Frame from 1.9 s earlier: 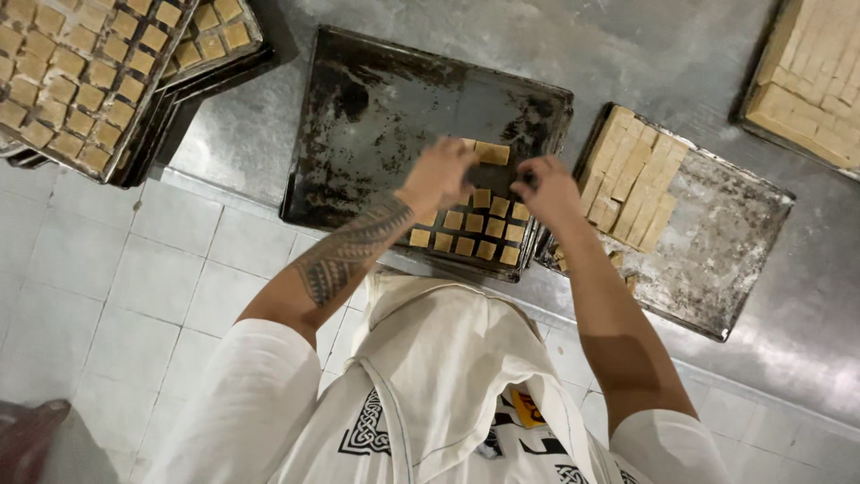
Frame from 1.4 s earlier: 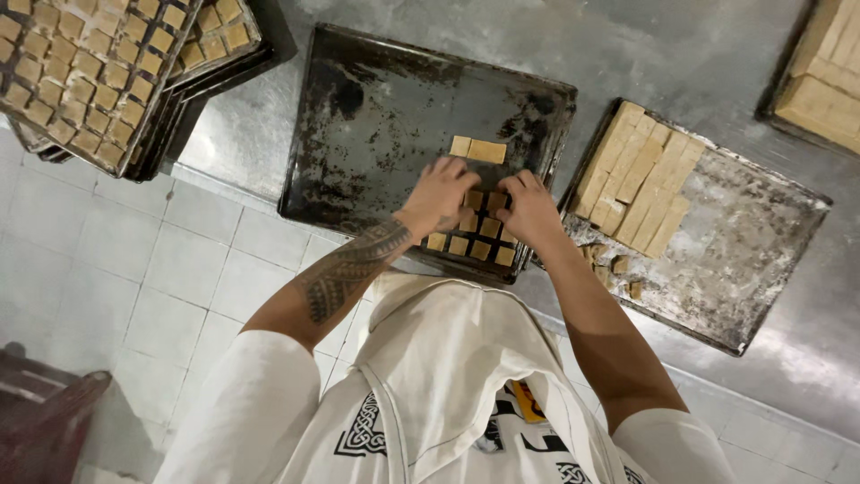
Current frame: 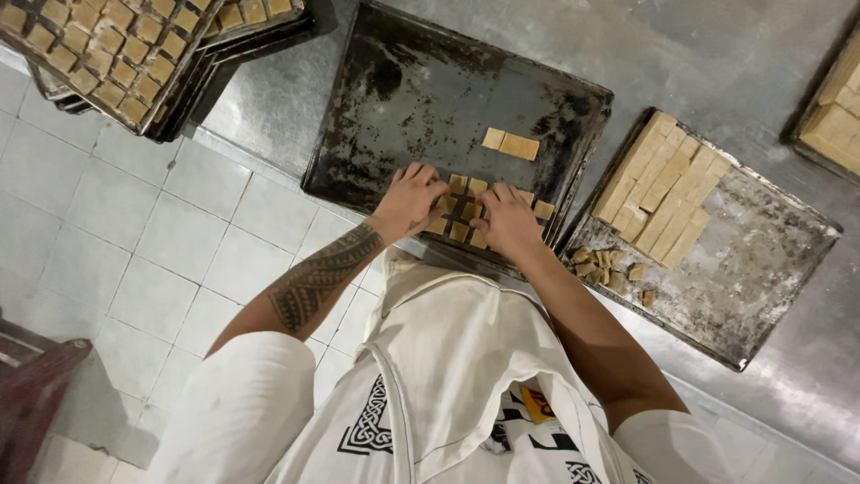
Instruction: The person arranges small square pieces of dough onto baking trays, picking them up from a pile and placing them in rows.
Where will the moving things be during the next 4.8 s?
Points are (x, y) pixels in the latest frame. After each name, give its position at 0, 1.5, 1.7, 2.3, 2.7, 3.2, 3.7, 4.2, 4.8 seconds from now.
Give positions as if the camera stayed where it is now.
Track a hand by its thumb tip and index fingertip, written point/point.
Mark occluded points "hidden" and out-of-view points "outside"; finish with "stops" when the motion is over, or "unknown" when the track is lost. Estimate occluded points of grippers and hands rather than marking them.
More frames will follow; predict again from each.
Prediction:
short stack of dough squares: (511, 144) (532, 156) (531, 152) (531, 152) (531, 152) (526, 151) (511, 118) (505, 114) (514, 121)
dough square: hidden hidden (535, 146) (548, 186) (546, 188) (547, 192) stops
left hand: (440, 211)/(442, 192) (499, 161)/(500, 147) (503, 152)/(494, 147) (527, 188)/(529, 176) (522, 192)/(525, 172) (481, 151)/(489, 128) (482, 118)/(487, 109) (486, 113)/(486, 110) (485, 153)/(486, 153)
right hand: (472, 225)/(481, 202) (529, 157)/(531, 151) (538, 150)/(544, 149) (550, 192)/(557, 177) (545, 202)/(553, 178) (518, 166)/(527, 141) (513, 138)/(522, 118) (518, 122)/(517, 113) (526, 173)/(530, 164)

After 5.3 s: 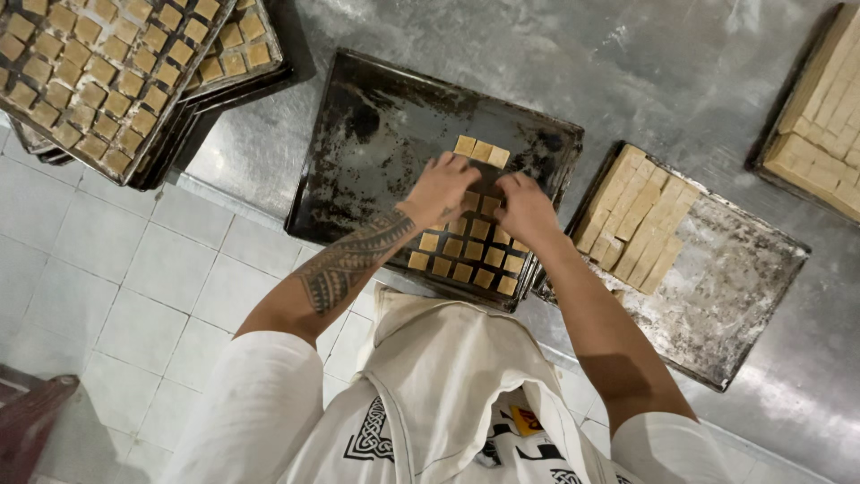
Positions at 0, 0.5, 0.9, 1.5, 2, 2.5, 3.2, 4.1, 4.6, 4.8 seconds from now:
dough square: hidden (462, 148) (450, 200) (440, 211) stops
dough square: hidden hidden hidden hidden (518, 154) (537, 205) hidden hidden (525, 215) (525, 215)
dough square: hidden hidden hidden hidden (483, 159) (480, 158) (470, 154) (493, 186) (495, 187) (490, 203)
dough square: hidden hidden hidden hidden (498, 169) (498, 169) (492, 166) (514, 192) (507, 207) (507, 207)
left hand: (461, 203)/(472, 179) (461, 148)/(460, 142) (451, 194)/(452, 186) (472, 168)/(475, 151) (479, 160)/(481, 151) (478, 152)/(479, 141) (474, 154)/(471, 138) (484, 180)/(496, 167) (485, 191)/(495, 170) (499, 188)/(501, 161)
right hand: (497, 214)/(501, 188) (487, 188)/(489, 155) (501, 193)/(507, 165) (506, 179)/(506, 161) (525, 162)/(528, 158) (544, 207)/(546, 192) (503, 174)/(506, 160) (524, 202)/(525, 178) (529, 201)/(542, 180) (631, 240)/(646, 233)

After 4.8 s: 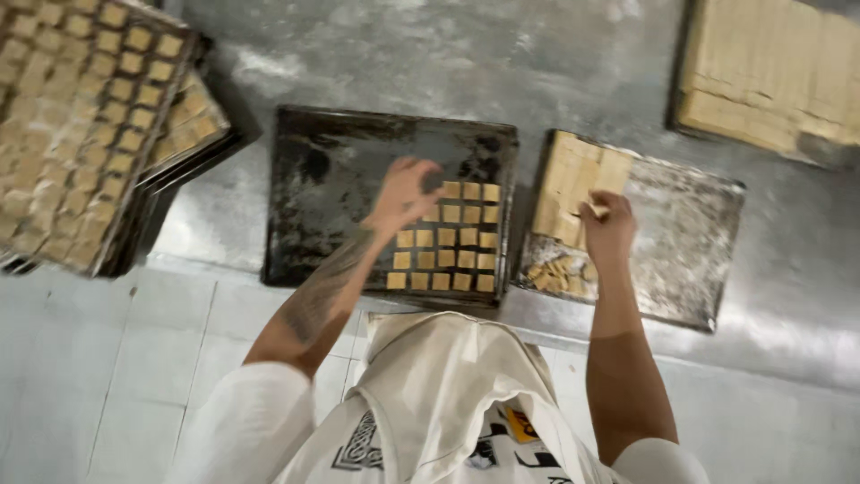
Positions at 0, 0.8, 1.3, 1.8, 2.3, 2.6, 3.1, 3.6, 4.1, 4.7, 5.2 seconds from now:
long block of sliced dough: (613, 241) (626, 271) (635, 285) (639, 295) (647, 296) (642, 287) (646, 258) (669, 241) (463, 180) (406, 179) (402, 179)
left hand: (440, 192)/(434, 167) (587, 297)/(603, 267) (603, 315)/(607, 270) (594, 316)/(605, 274) (605, 311)/(618, 282) (613, 319)/(624, 286) (625, 285)/(626, 257) (521, 255)/(519, 231) (406, 228)/(403, 214) (393, 182)/(394, 167) (408, 189)/(400, 185)
right hand: (580, 207)/(593, 196) (620, 243)/(620, 233) (625, 269)/(628, 250) (628, 281)/(622, 262) (638, 292)/(631, 273) (632, 282)/(628, 270) (640, 254)/(647, 242) (662, 237)/(673, 220) (467, 180)/(473, 161) (422, 176)/(416, 161) (473, 187)/(483, 179)

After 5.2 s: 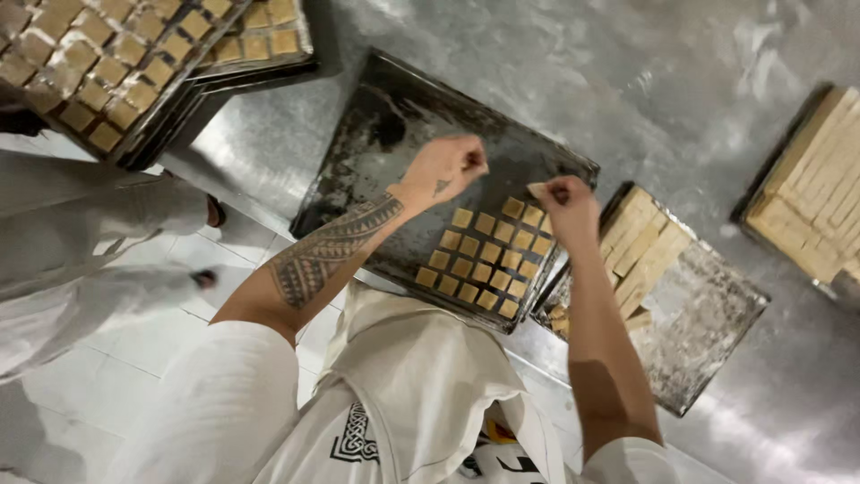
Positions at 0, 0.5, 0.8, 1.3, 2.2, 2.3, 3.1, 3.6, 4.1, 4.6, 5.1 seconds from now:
dough square: (539, 190) (574, 204) stops
dough square: (477, 161) (550, 194) (552, 200) stops
dough square: hidden hidden hidden hidden hidden (505, 158) (591, 194) (597, 180) stops
dough square: hidden hidden hidden hidden hidden (479, 150) (572, 187) (579, 174) stops
left hand: (480, 169)/(473, 161) (540, 196)/(554, 181) (542, 204)/(549, 188) (525, 187)/(527, 163) (458, 159)/(454, 156) (477, 153)/(468, 151) (553, 192)/(557, 174) (477, 153)/(479, 139) (454, 151)/(450, 148) (531, 170)/(516, 166) (538, 154)/(536, 149)
right hand: (539, 190)/(550, 186) (570, 212)/(577, 194) (565, 221)/(577, 198) (601, 201)/(615, 187) (483, 164)/(485, 160) (510, 162)/(512, 159) (577, 205)/(589, 184) (510, 182)/(518, 172) (484, 159)/(486, 156) (546, 181)/(544, 176) (575, 181)/(578, 175)

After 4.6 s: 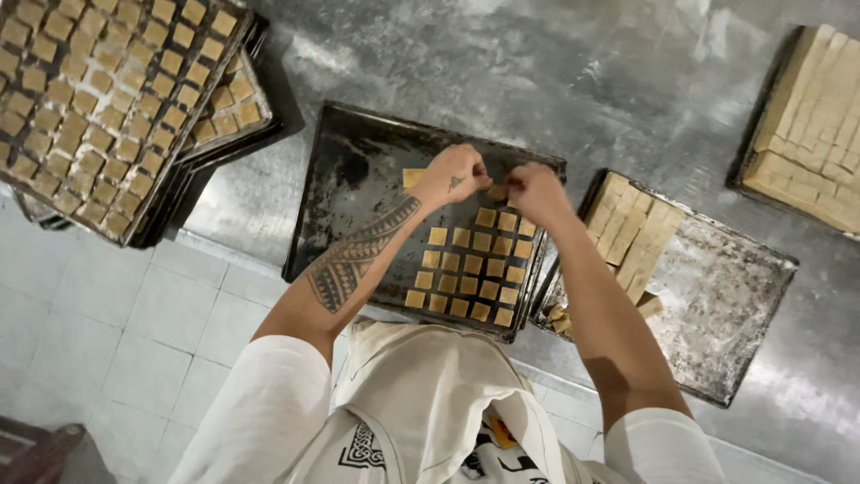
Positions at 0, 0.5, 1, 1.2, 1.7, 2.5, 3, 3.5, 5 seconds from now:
long block of sliced dough: (415, 177) (415, 177) (415, 177) (425, 182) (430, 175) (430, 175) (431, 182) (441, 188) hidden
left hand: (490, 182)/(476, 181) (501, 163)/(498, 158) (412, 196)/(406, 181) (418, 190)/(412, 178) (413, 169)/(415, 167) (447, 211)/(451, 193) (415, 186)/(416, 176) (437, 176)/(429, 175) (486, 159)/(478, 150)
right hand: (512, 188)/(511, 183) (537, 183)/(540, 176) (476, 181)/(481, 165) (443, 190)/(440, 177) (449, 165)/(456, 157) (476, 220)/(480, 195) (449, 193)/(446, 179) (482, 174)/(488, 172) (519, 160)/(522, 153)

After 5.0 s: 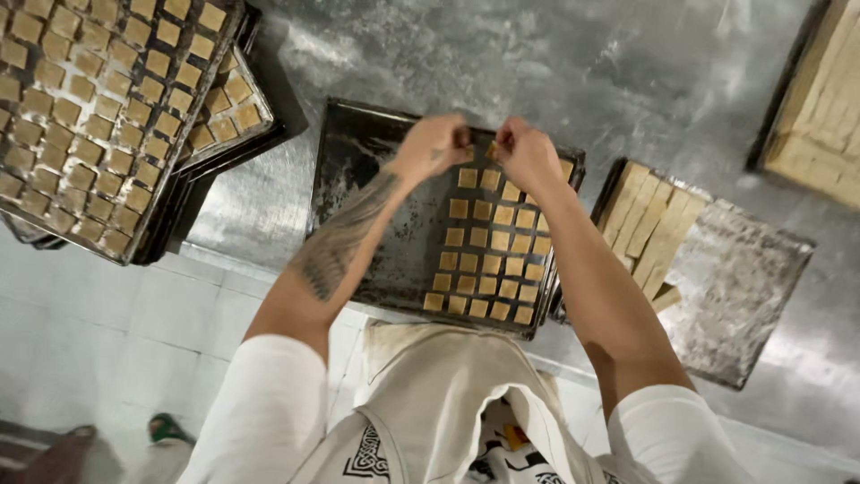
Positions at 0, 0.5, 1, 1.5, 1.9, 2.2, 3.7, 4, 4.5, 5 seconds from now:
small block of sliced dough: (665, 298) (665, 298) (671, 290) (675, 285) (687, 288) (677, 266) (463, 176) stops
dough square: hidden hidden hidden hidden hidden hidden hidden (487, 173) (477, 247) (477, 252)
left hand: (469, 152)/(461, 143) (468, 159)/(482, 131) (506, 203)/(504, 190) (557, 267)/(553, 251) (541, 272)/(535, 257) (510, 265)/(504, 251) (444, 179)/(448, 174) (457, 179)/(453, 176) (462, 250)/(457, 240) (451, 259)/(456, 235)
right hand: (502, 152)/(505, 144) (508, 160)/(507, 137) (662, 281)/(674, 269) (638, 279)/(643, 262) (650, 289)/(659, 265) (652, 265)/(659, 249) (479, 177)/(475, 168) (489, 172)/(493, 170) (481, 245)/(483, 234) (480, 262)/(481, 240)

